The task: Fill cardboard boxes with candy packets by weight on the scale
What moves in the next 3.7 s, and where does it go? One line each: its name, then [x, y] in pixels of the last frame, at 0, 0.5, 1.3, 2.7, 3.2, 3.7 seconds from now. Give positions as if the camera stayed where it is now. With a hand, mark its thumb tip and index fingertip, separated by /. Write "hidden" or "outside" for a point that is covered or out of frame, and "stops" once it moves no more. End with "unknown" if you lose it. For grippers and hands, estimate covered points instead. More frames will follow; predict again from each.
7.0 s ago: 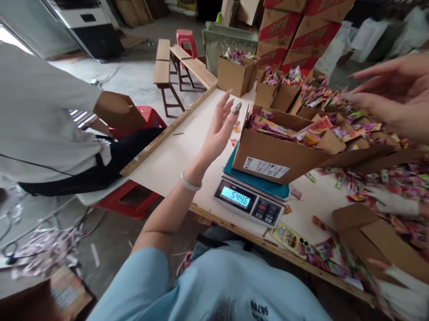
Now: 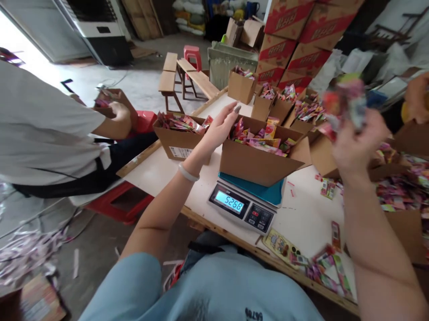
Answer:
pink candy packet: hidden hidden hidden hidden [306, 217] [314, 129]
left hand: [238, 110]/[241, 104] [244, 116]/[248, 112] [237, 105]/[243, 103] [236, 109]/[241, 106] [228, 110]/[233, 106] [217, 127]/[222, 121]
right hand: [334, 122]/[333, 122] [306, 231]/[327, 230] [300, 122]/[295, 100] unknown

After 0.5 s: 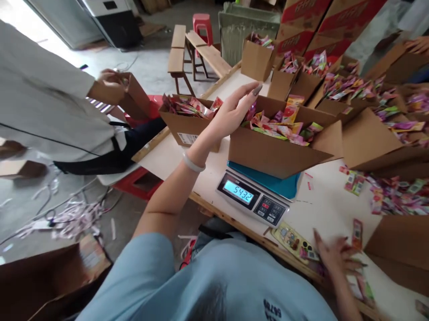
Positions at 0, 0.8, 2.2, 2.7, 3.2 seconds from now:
pink candy packet: hidden hidden hidden [323, 211] [359, 107]
left hand: [258, 92]/[264, 88] [250, 77]/[257, 75] [248, 85]/[255, 79] [238, 87]/[245, 81] [224, 108]/[231, 101]
right hand: [322, 226]/[347, 226] [337, 98]/[333, 66] unknown

